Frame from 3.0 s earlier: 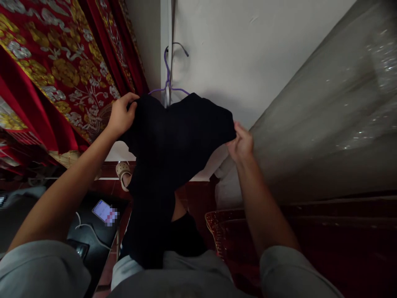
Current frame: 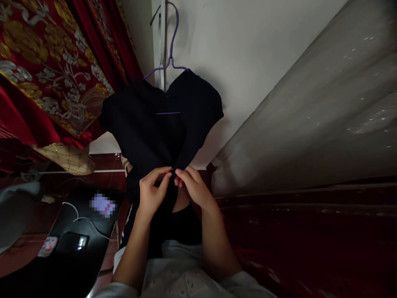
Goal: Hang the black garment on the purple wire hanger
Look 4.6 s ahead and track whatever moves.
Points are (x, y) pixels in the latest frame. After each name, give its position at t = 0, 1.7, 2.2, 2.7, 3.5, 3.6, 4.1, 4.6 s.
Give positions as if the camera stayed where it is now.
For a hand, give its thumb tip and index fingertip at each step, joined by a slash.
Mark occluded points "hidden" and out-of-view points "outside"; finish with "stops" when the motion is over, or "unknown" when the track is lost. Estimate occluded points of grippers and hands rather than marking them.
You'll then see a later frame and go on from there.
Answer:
black garment: (155, 145) (153, 155) (164, 158) (155, 129) (150, 186) (152, 191) (157, 186) (169, 175)
left hand: (170, 174)/(172, 169) (164, 96)/(159, 100) unknown
right hand: (173, 169)/(176, 177) (162, 95)/(160, 102) (177, 73)/(169, 82) unknown

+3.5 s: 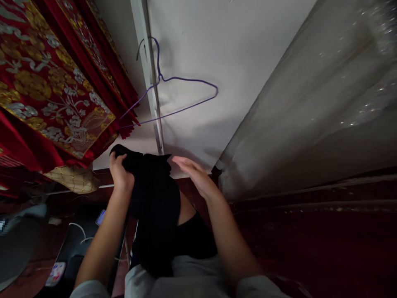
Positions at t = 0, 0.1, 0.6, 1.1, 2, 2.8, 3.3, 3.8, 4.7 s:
black garment: (154, 199) (156, 205) (158, 201) (170, 187) (155, 176) (168, 160) (167, 157) (173, 143) (146, 172)
purple wire hanger: (164, 93) (164, 93) (164, 93) (164, 93) (164, 93) (164, 93) (164, 93) (173, 31) (125, 110)
left hand: (126, 151)/(131, 146) (143, 160)/(139, 148) (144, 150)/(165, 145) (150, 189)/(140, 188) (108, 140)/(118, 124) (129, 94)/(130, 101) (136, 106)/(135, 104) (129, 92)/(126, 84) (110, 123)/(96, 103)
right hand: (176, 161)/(173, 156) (167, 157)/(158, 159) (158, 159)/(160, 166) (191, 147)/(183, 144) (194, 117)/(202, 120) unknown

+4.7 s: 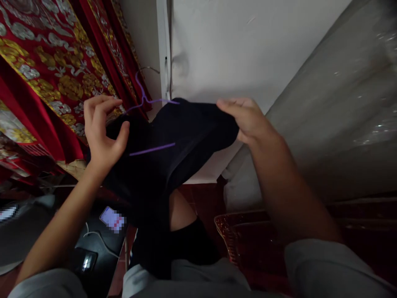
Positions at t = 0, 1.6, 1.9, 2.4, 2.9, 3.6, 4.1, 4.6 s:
black garment: (158, 170) (166, 161) (157, 160) (163, 159) (161, 159) (163, 161) (169, 170) (158, 172)
purple wire hanger: (147, 112) (172, 102) (169, 100) stops
left hand: (132, 122)/(122, 104) (151, 113)/(145, 120) (139, 102)/(143, 112) (158, 170)/(160, 166) (169, 184)/(171, 181) (184, 192)/(190, 190) (184, 112)/(180, 116) (133, 147)/(137, 152)

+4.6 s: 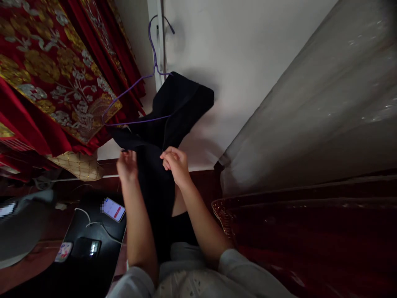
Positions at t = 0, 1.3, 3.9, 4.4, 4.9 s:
black garment: (154, 161) (164, 172) (170, 137) (156, 196) (153, 150)
purple wire hanger: (152, 87) (152, 87) (148, 61) (135, 146) (192, 42)
left hand: (126, 137)/(130, 142) (150, 146)/(149, 151) (122, 102)/(124, 95) (157, 127)/(144, 125) unknown
right hand: (162, 152)/(163, 159) (187, 124)/(195, 120) (284, 39)/(217, 70) (166, 142)/(161, 111) (214, 106)/(228, 77)

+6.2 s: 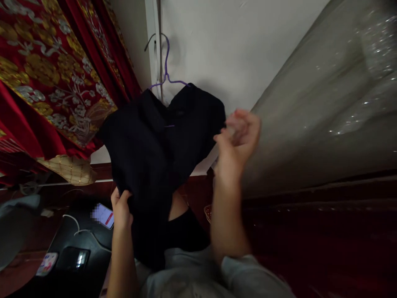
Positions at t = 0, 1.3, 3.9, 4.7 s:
black garment: (152, 161) (161, 153) (149, 196) (156, 180)
left hand: (132, 192)/(129, 192) (176, 175)/(179, 174) (140, 140)/(142, 149) (148, 148)/(144, 155)
right hand: (206, 135)/(218, 114) (173, 180)/(180, 176) (165, 159)/(164, 153) (165, 118)/(163, 119)

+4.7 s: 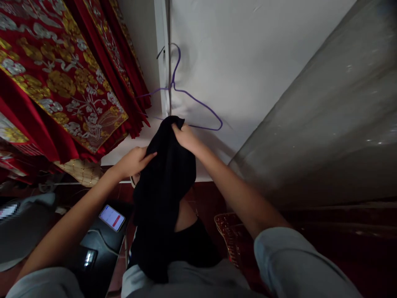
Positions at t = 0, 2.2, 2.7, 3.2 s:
black garment: (163, 186) (177, 157) (174, 149) (156, 194)
purple wire hanger: (176, 98) (176, 98) (190, 64) (145, 123)
left hand: (155, 154)/(151, 160) (141, 100)/(134, 109) (153, 91)/(158, 72) (153, 140)/(160, 128)

